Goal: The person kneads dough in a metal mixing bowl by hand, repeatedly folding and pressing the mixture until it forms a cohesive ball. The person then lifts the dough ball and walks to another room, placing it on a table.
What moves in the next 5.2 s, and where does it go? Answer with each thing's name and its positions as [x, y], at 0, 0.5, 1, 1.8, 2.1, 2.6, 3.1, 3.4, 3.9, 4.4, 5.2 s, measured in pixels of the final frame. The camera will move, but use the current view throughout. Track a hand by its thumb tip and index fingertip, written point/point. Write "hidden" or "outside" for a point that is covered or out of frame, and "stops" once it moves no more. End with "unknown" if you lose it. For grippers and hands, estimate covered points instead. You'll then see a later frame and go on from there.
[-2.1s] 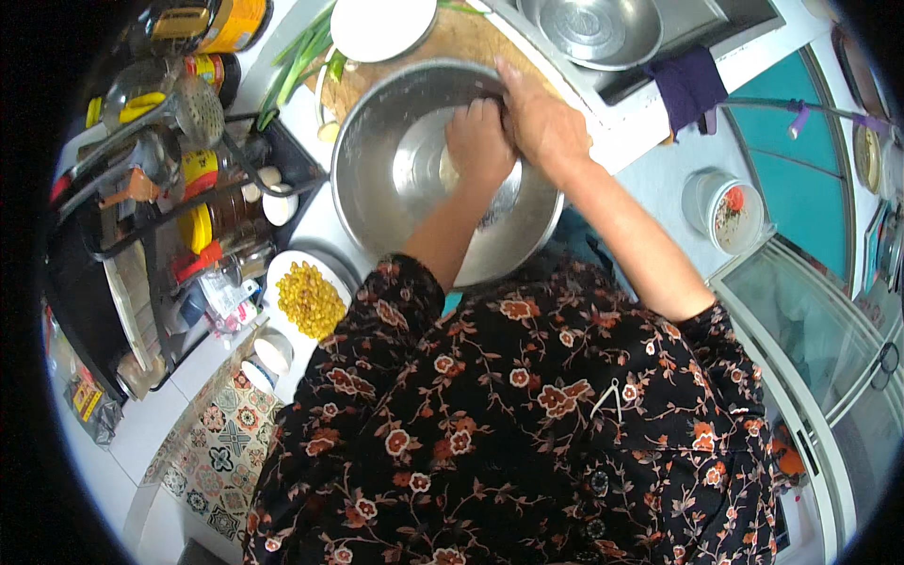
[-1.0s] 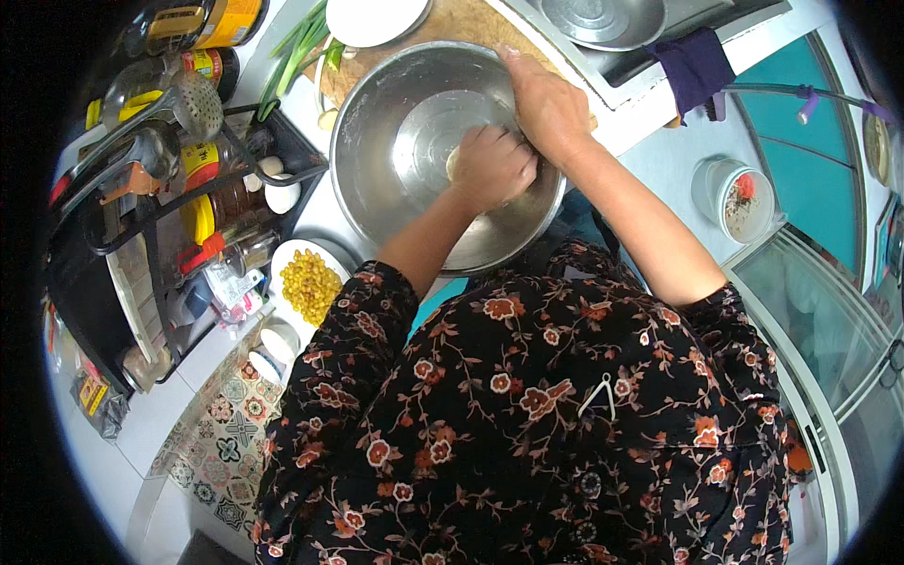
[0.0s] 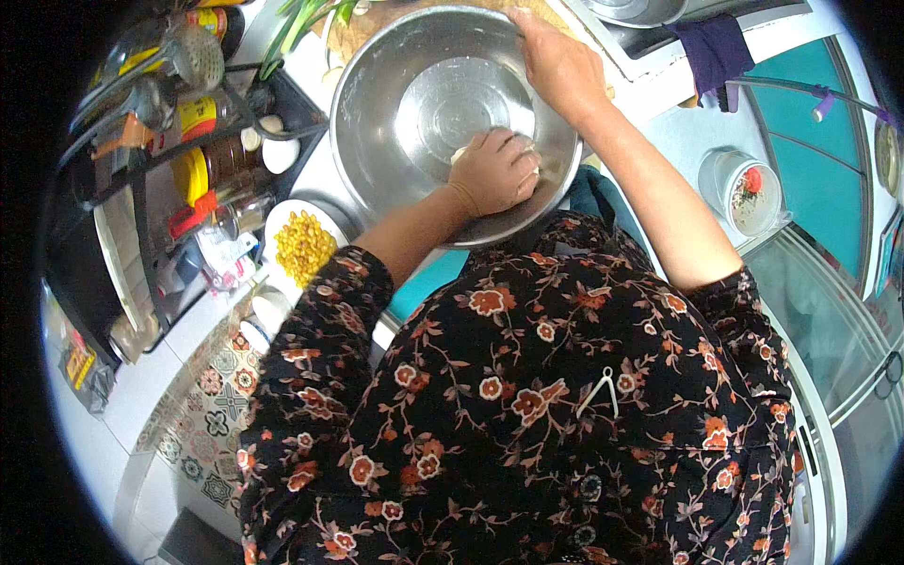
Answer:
white dough ball: [489, 167] [494, 120] [460, 80] [411, 142] [436, 134] [449, 134] [472, 174] [501, 172] [518, 163] [489, 180] [522, 153]
left hand: [527, 175]/[531, 157] [507, 68]/[498, 69] [487, 68]/[470, 46] [437, 111]/[415, 96] [477, 111]/[463, 115] [471, 85]/[459, 100] [489, 176]/[472, 162] [515, 161]/[515, 153] [544, 119]/[536, 120] [515, 168]/[498, 161] [540, 128]/[530, 125]
right hand: [532, 42]/[512, 14] [525, 30]/[511, 8] [527, 34]/[510, 8] [522, 36]/[504, 8] [520, 38]/[501, 11] [511, 39]/[497, 14] [514, 15]/outside [516, 21]/[505, 6] [511, 49]/[483, 20] [506, 24]/[481, 3] [500, 31]/[481, 9]

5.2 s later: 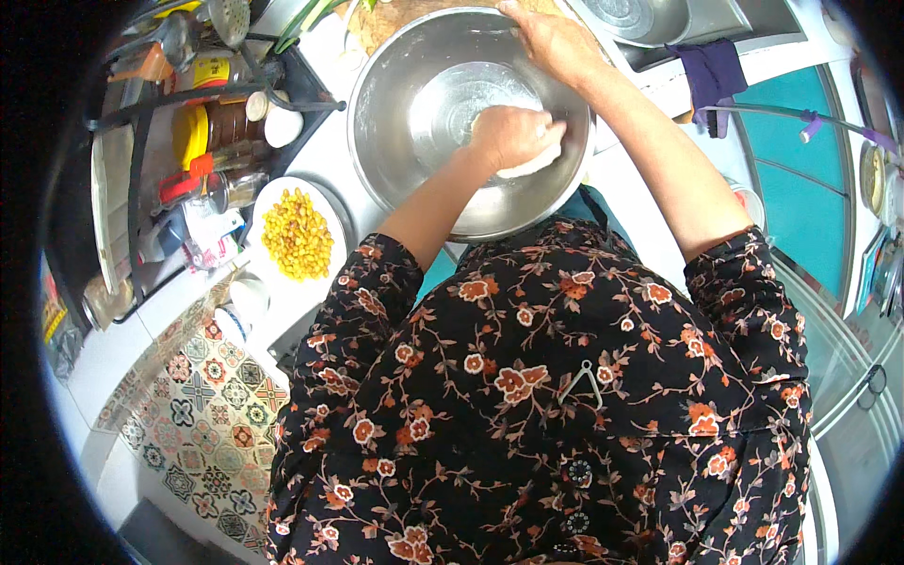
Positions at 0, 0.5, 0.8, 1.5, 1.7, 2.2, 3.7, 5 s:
white dough ball: [525, 153] [481, 125] [474, 108] [476, 110] [487, 146] [497, 149] [480, 154] [488, 149]
large steel mixing bowl: [470, 124] [470, 119] [465, 128] [470, 116] [467, 118] [464, 120] [471, 98] [469, 97]
left hand: [545, 130]/[536, 127] [513, 116]/[499, 101] [532, 117]/[520, 108] [498, 98]/[496, 85] [499, 123]/[499, 103] [522, 115]/[508, 106] [499, 129]/[491, 128] [514, 145]/[502, 143]
right hand: [522, 32]/[507, 10] [525, 32]/[508, 6] [527, 46]/[512, 21] [532, 32]/[516, 7] [530, 34]/[512, 10] [527, 37]/[508, 13] [511, 15]/outside [504, 7]/outside

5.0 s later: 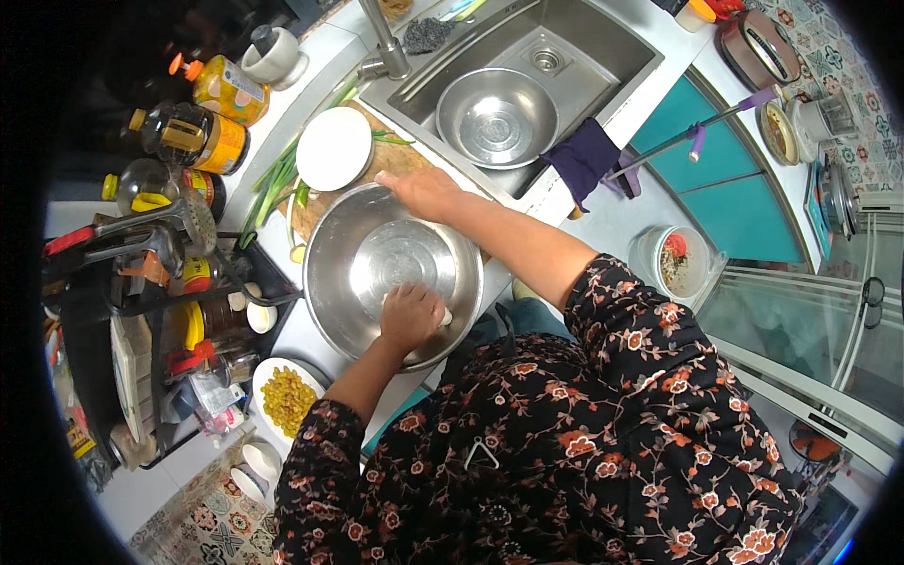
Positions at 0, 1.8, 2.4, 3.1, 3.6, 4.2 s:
white dough ball: [421, 311] [421, 316] [363, 236] [382, 233] [438, 292] [348, 337]
left hand: [439, 301]/[430, 303] [440, 309]/[433, 308] [353, 230]/[336, 234] [381, 225]/[360, 224] [443, 300]/[453, 286] [382, 333]/[373, 321]

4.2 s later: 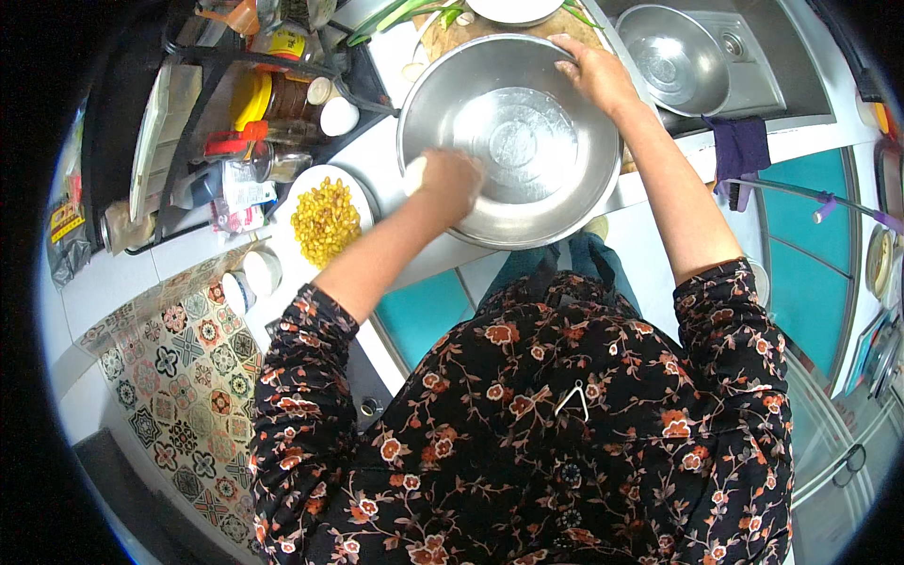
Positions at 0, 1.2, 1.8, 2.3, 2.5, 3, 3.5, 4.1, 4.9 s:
white dough ball: [427, 175] [561, 186] [557, 163] [542, 136] [546, 108] [478, 124] [518, 192] [538, 158] [546, 169]
left hand: [467, 188]/[463, 172] [581, 180]/[580, 158] [578, 143]/[574, 132] [560, 142]/[548, 109] [561, 113]/[542, 93] [489, 100]/[475, 85] [548, 171]/[550, 149] [557, 150]/[559, 137] [561, 137]/[562, 120]

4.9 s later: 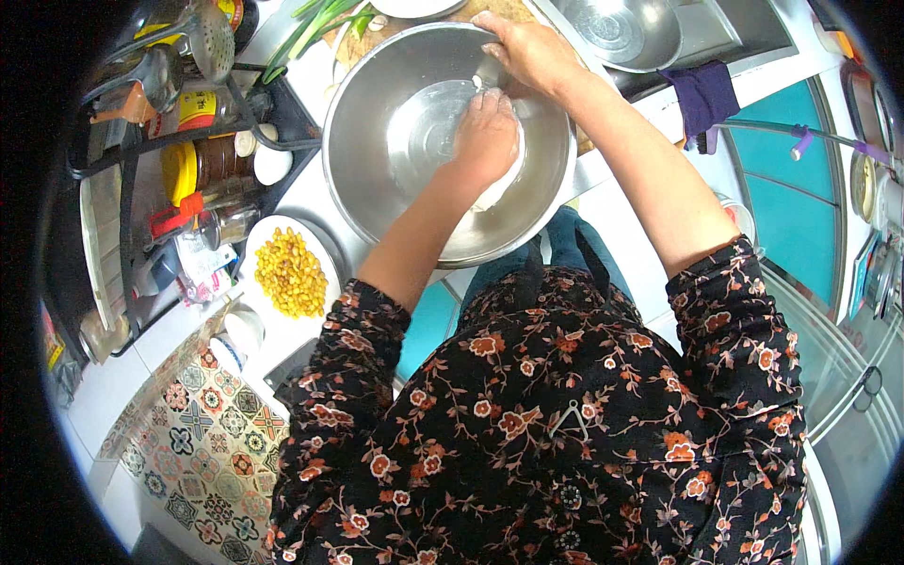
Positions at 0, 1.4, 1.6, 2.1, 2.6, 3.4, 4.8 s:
white dough ball: [500, 164] [501, 159] [501, 157] [502, 152] [476, 163] [472, 177] [477, 196]
left hand: [510, 125]/[506, 106] [536, 158]/[529, 138] [533, 156]/[530, 145] [524, 126]/[514, 118] [503, 124]/[485, 127] [503, 112]/[480, 121] [483, 158]/[472, 160]
right hand: [491, 48]/[478, 23] [486, 53]/[475, 28] [482, 59]/[478, 38] [491, 43]/[485, 24] [500, 45]/[491, 29] [496, 39]/[492, 37] [488, 35]/[485, 38]

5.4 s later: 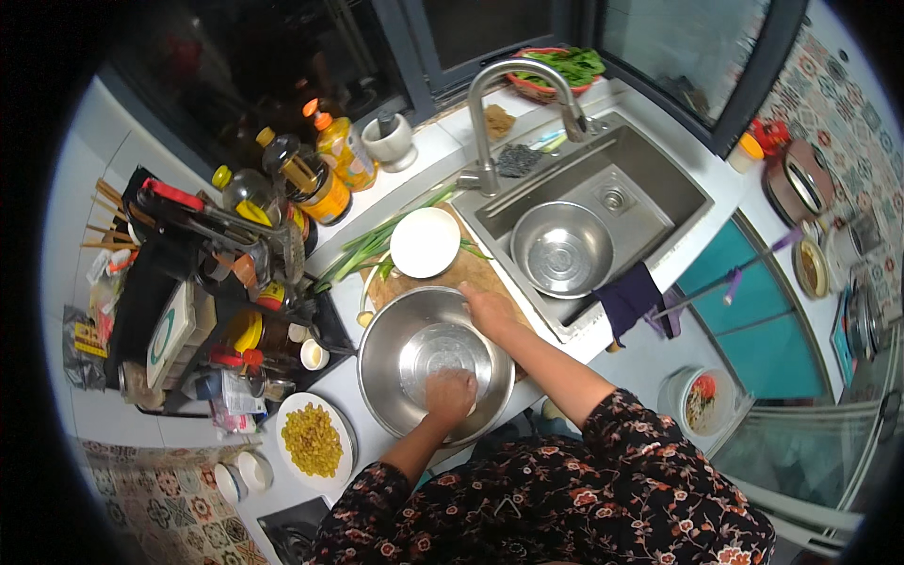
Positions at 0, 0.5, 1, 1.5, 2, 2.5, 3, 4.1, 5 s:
white dough ball: [455, 387] [466, 385] [432, 369] [432, 386] [438, 371] [435, 387] [427, 392] [448, 334] [433, 366]
large steel mixing bowl: [435, 364] [436, 372] [436, 370] [432, 376] [435, 383] [439, 369] [429, 388] [437, 368] [434, 367]
left hand: [471, 380]/[465, 382] [489, 360]/[484, 357] [439, 345]/[433, 345] [450, 379]/[446, 375] [469, 358]/[459, 361] [454, 380]/[445, 371] [460, 392]/[454, 389] [456, 344]/[460, 333] [464, 361]/[451, 351]
right hand: [465, 301]/[463, 294] [469, 316]/[468, 306] [462, 292]/[458, 277] [461, 304]/[458, 290] [467, 323]/[466, 310] [463, 302]/[461, 282] [458, 321]/[458, 305] [466, 304]/[464, 286] [465, 302]/[463, 289]

